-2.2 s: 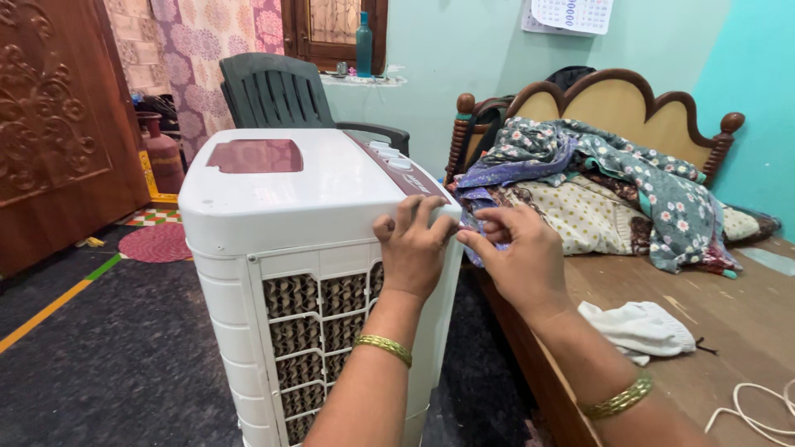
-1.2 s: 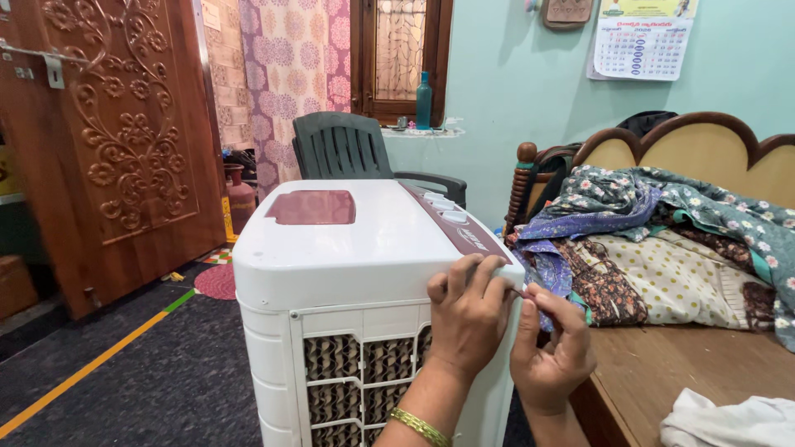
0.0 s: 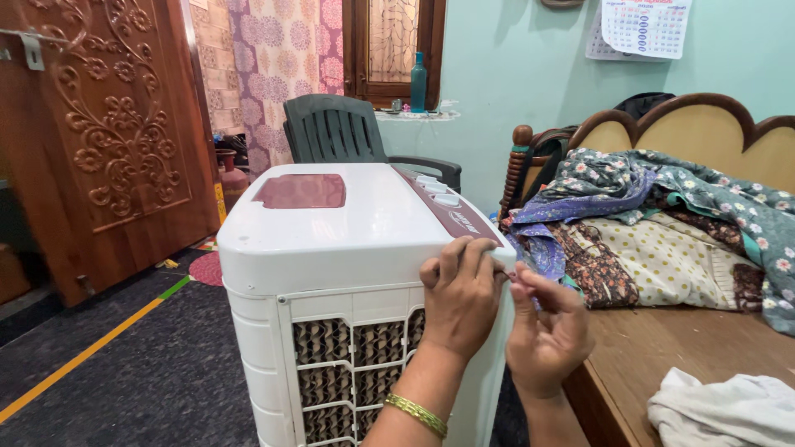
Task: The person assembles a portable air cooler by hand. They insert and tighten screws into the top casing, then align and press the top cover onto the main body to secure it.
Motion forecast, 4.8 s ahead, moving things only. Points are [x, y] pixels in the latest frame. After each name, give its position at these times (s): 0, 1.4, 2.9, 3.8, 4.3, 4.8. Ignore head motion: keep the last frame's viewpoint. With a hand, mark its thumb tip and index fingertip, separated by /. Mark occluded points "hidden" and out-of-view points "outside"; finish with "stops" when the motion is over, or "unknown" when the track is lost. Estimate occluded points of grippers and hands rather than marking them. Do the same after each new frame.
small metal screw: [508, 276] [622, 331] [598, 356] [516, 279] [469, 280] [469, 282]
left hand: [498, 274]/[493, 265] [498, 267]/[488, 265] [504, 284]/[492, 286] [501, 278]/[482, 266] [464, 294]/[445, 227] [462, 299]/[441, 229]
right hand: [522, 286]/[537, 276] [641, 324]/[649, 313] [620, 337]/[622, 324] [544, 276]/[526, 284] [496, 264]/[484, 286] [494, 285]/[508, 284]

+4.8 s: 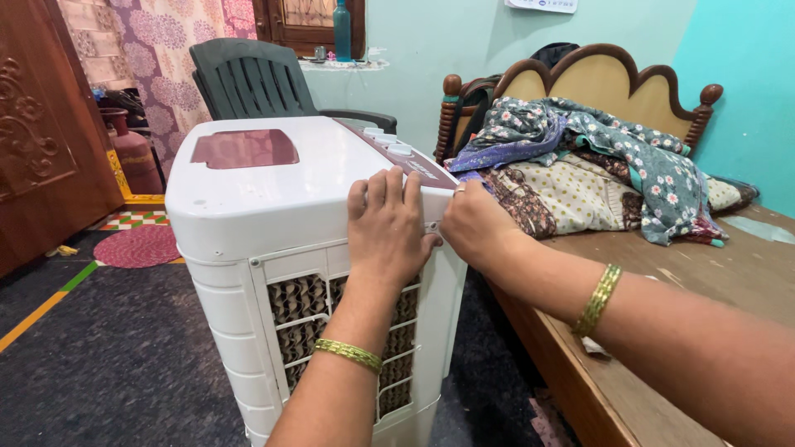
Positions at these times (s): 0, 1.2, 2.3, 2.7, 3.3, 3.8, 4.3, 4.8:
left hand: [435, 241]/[412, 174] [427, 234]/[415, 176] [419, 229]/[415, 176] [428, 233]/[416, 175] [429, 236]/[419, 176] [431, 236]/[422, 176] [432, 240]/[420, 180] [578, 335]/[585, 295]
right hand: [459, 226]/[470, 224] [467, 222]/[479, 212] [454, 218]/[459, 215] [456, 213]/[465, 218] [461, 207]/[447, 226] [464, 208]/[474, 212] [475, 224]/[482, 224] [633, 296]/[635, 288]

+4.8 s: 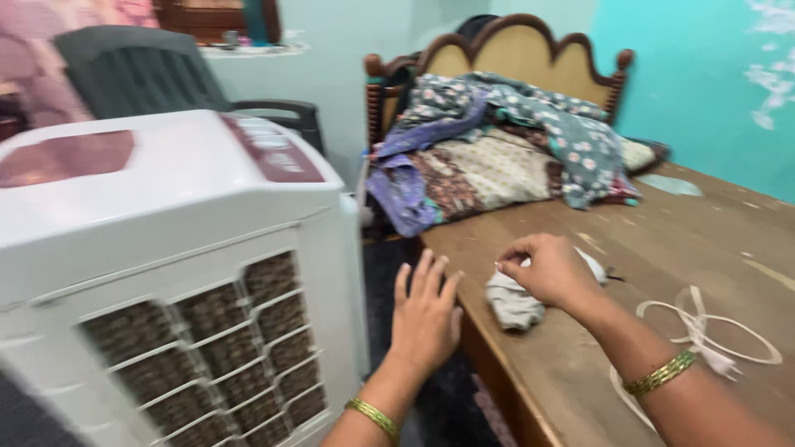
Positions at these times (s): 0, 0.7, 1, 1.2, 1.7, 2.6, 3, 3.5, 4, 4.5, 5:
white portable air cooler body: [186, 335] [186, 335] [186, 335] [186, 335] [199, 348] [190, 343] [189, 330] [188, 317] [186, 317] [234, 329] [224, 357]
white and maroon cooler top cover: [149, 180] [149, 180] [149, 180] [149, 180] [238, 176] [266, 168] [270, 178] [268, 168] [272, 171] [297, 181] [313, 187]
left hand: [456, 313]/[457, 274] [622, 371]/[575, 331] [591, 380]/[566, 334] [544, 354]/[523, 297] [168, 291]/outside [139, 335]/outside [259, 321]/[161, 281] [191, 295]/[44, 251] [183, 292]/[96, 282] [252, 300]/[144, 296] [200, 345]/[115, 327]
right hand: [503, 268]/[506, 259] [610, 344]/[606, 337] [606, 306]/[601, 295] [535, 276]/[536, 267] [43, 256]/[81, 170] outside/[54, 186] [222, 233]/[212, 168] [60, 241]/[146, 179] [78, 257]/[89, 181] [233, 133]/[262, 96] outside/[27, 197]

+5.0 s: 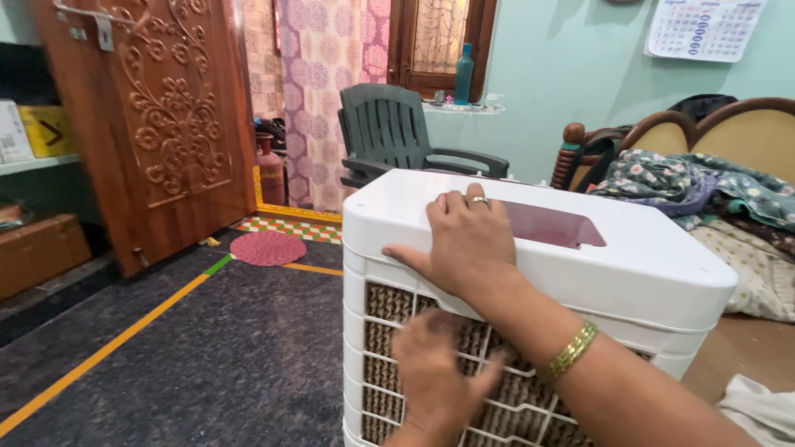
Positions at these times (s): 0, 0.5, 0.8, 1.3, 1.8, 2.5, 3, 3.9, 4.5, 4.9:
white portable air cooler body: [503, 372] [500, 375] [499, 370] [511, 357] [527, 368] [552, 356] [585, 340] [604, 307] stops
white and maroon cooler top cover: [528, 236] [544, 234] [553, 230] [569, 211] [565, 224] [540, 220] [531, 196] [539, 195] [556, 206] [552, 188]
left hand: [501, 356]/[452, 318] [387, 294]/[353, 236] [394, 278]/[371, 224] [410, 294]/[375, 242] [428, 288]/[372, 244] [444, 250]/[395, 180] [453, 215]/[390, 159] [455, 213]/[389, 155] [473, 238]/[413, 178] [470, 209]/[404, 156]
right hand: [389, 256]/[441, 212] [368, 234]/[429, 211] [378, 227]/[439, 207] [404, 198]/[464, 179] [445, 193]/[488, 192] [637, 279]/[669, 212] [650, 226]/[694, 180] [654, 241]/[721, 202] [669, 266]/[737, 219] [674, 225]/[731, 191]

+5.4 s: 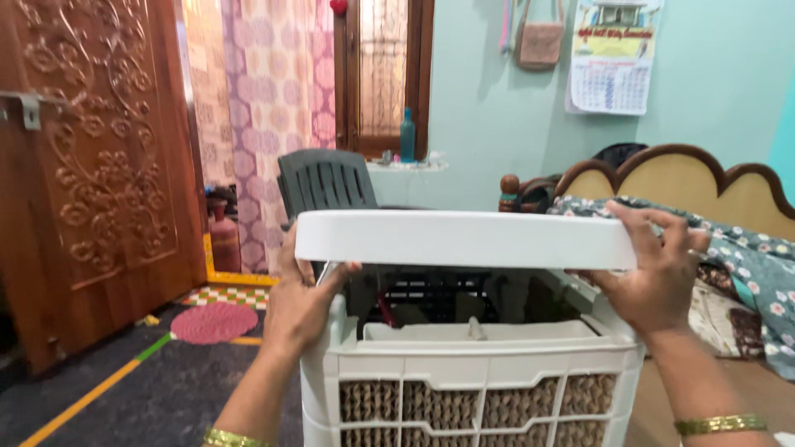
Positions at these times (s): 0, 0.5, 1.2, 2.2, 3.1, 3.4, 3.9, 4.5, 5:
white portable air cooler body: [475, 391] [475, 391] [475, 391] [475, 391] [475, 391] [475, 391] [475, 391] [421, 364] [385, 371]
white and maroon cooler top cover: [466, 238] [469, 243] [465, 239] [470, 248] [463, 256] [467, 257] [459, 258] [452, 266] [420, 268]
left hand: [350, 268]/[288, 223] [351, 269]/[286, 226] [355, 273]/[302, 236] [369, 293]/[315, 246] [354, 278]/[321, 258] [346, 280]/[320, 257] [327, 280]/[318, 250] [309, 288]/[318, 270] [355, 264]/[350, 255]
right hand: [569, 265]/[613, 212] [514, 318]/[518, 312] [531, 253]/[513, 268] [503, 279]/[543, 240] [520, 273]/[534, 249] [643, 271]/[645, 250] [642, 255]/[608, 250] [674, 279]/[618, 277] [577, 260]/[553, 277]

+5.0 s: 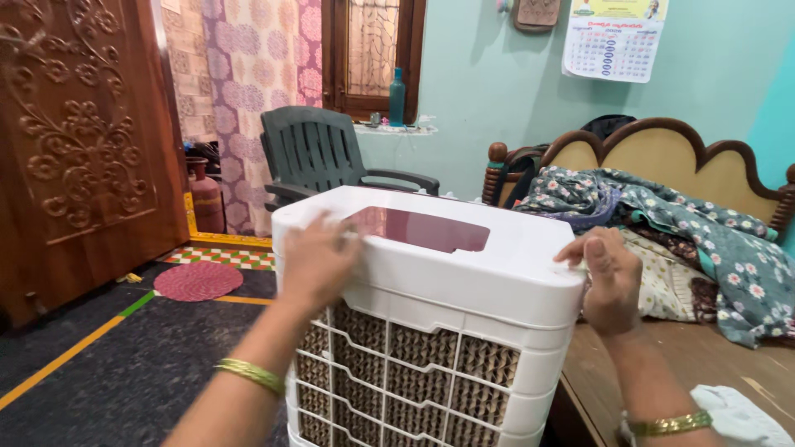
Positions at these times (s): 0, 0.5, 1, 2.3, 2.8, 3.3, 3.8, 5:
white portable air cooler body: [422, 360] [401, 372] [419, 379] [412, 376] [455, 418] [456, 422] [459, 407] [427, 398]
white and maroon cooler top cover: [429, 242] [412, 250] [409, 246] [409, 238] [442, 253] [438, 253] [434, 244] [408, 229]
left hand: [359, 235]/[353, 225] [423, 293]/[406, 261] [438, 286]/[381, 267] [437, 343]/[419, 285] [339, 319]/[321, 274] [433, 337]/[391, 290] [440, 324]/[399, 282] [391, 303]/[384, 264]
right hand: [595, 241]/[563, 256] [568, 271]/[538, 268] [545, 250]/[527, 247] [519, 265]/[518, 247] [474, 339]/[483, 275] [470, 328]/[479, 281] [470, 317]/[483, 275] [580, 270]/[560, 259]

